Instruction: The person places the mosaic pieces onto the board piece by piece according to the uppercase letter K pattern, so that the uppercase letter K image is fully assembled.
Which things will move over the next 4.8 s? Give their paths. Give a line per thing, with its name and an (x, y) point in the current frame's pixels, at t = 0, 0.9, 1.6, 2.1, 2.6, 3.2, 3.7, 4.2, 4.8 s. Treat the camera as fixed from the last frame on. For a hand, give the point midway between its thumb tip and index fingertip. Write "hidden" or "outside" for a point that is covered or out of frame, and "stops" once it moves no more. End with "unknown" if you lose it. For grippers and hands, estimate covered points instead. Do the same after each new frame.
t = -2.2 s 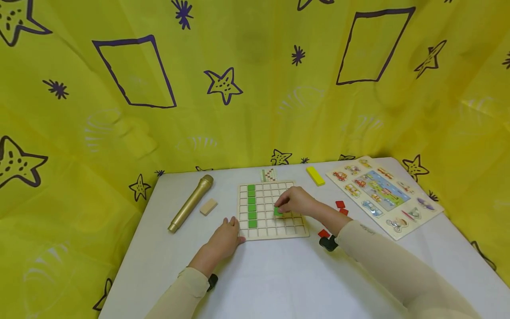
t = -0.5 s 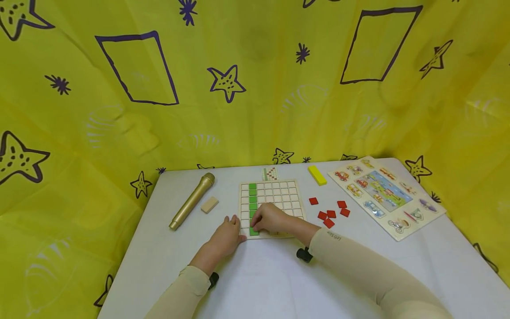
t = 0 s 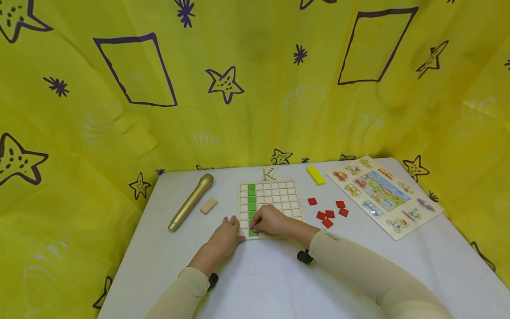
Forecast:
red square mosaic tile: (312, 201) (312, 201) (312, 201) (311, 201) (311, 201) (297, 196) (282, 196) (269, 199) (262, 205)
right hand: (256, 231) (288, 203) (308, 196) (314, 200) (315, 200) (301, 195) (287, 195) (274, 198) (265, 204)

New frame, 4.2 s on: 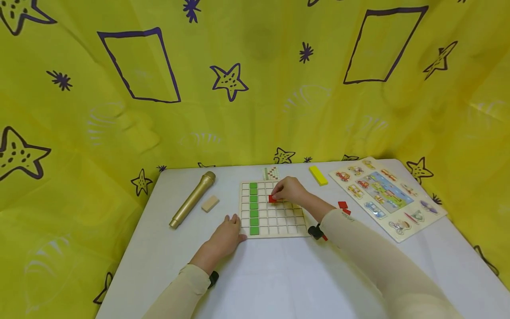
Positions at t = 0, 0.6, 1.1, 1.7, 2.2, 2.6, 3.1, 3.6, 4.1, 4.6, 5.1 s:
red square mosaic tile: (272, 198) (264, 204) stops
red square mosaic tile: (343, 205) (343, 205) (343, 205) (343, 205) (343, 205) (343, 205) (343, 205) (343, 205) (343, 204) (342, 204) (330, 199)
right hand: (276, 198) (267, 203) (265, 204) (271, 198) (291, 192) (307, 190) (322, 192) (335, 198) (344, 203) (344, 205) (335, 198)

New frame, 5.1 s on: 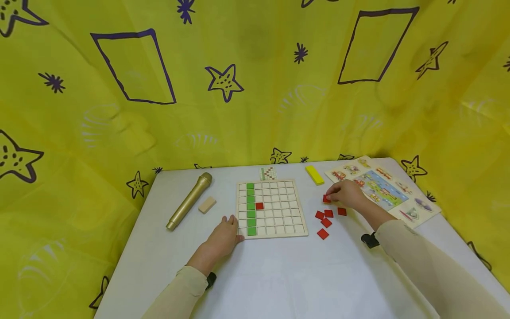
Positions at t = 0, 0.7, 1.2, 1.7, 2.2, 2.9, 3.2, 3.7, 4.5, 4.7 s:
red square mosaic tile: (327, 198) (300, 190) (285, 191) (273, 195) (267, 197) stops
right hand: (331, 197) (304, 189) (289, 189) (277, 193) (270, 196) (269, 196) (275, 193) (293, 189) (322, 193) (328, 196)

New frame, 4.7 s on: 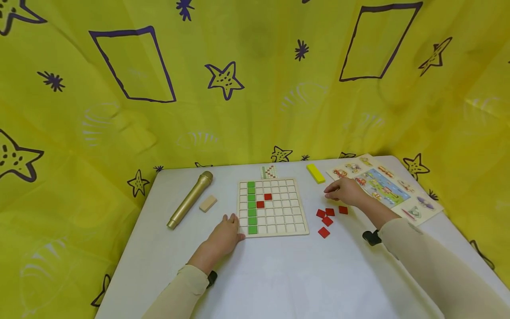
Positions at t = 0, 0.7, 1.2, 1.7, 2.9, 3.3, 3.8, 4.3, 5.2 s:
red square mosaic tile: (343, 210) (343, 210) (342, 209) (341, 204) (296, 183) (281, 185) (275, 188) stops
right hand: (329, 195) (344, 206) (345, 210) (344, 202) (299, 181) (283, 184) (278, 187) (277, 189) (286, 188)

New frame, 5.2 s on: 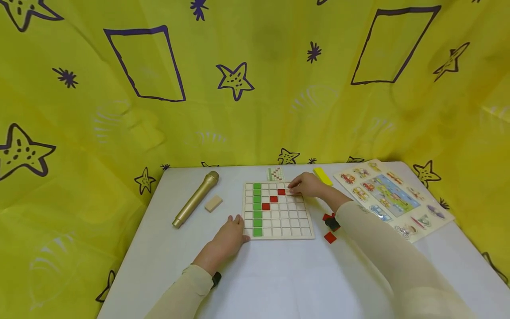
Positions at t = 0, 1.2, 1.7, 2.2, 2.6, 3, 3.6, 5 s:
red square mosaic tile: (336, 216) (336, 216) (336, 216) (336, 215) (336, 212) (327, 201) (313, 192) (289, 185)
right hand: (293, 190) (330, 203) (337, 215) (338, 216) (339, 210) (332, 199) (317, 190) (291, 183)

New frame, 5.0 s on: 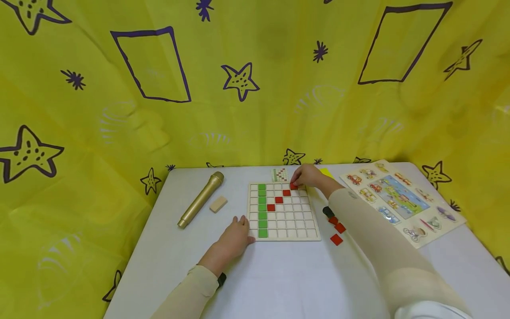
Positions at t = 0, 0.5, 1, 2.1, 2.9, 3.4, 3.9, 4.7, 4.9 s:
red square mosaic tile: (332, 220) (332, 220) (332, 220) (332, 220) (332, 219) (330, 218) (313, 207) (286, 211) (283, 213)
right hand: (296, 184) (296, 185) (297, 185) (332, 207) (336, 220) (334, 216) (316, 207) (289, 209) (285, 211)

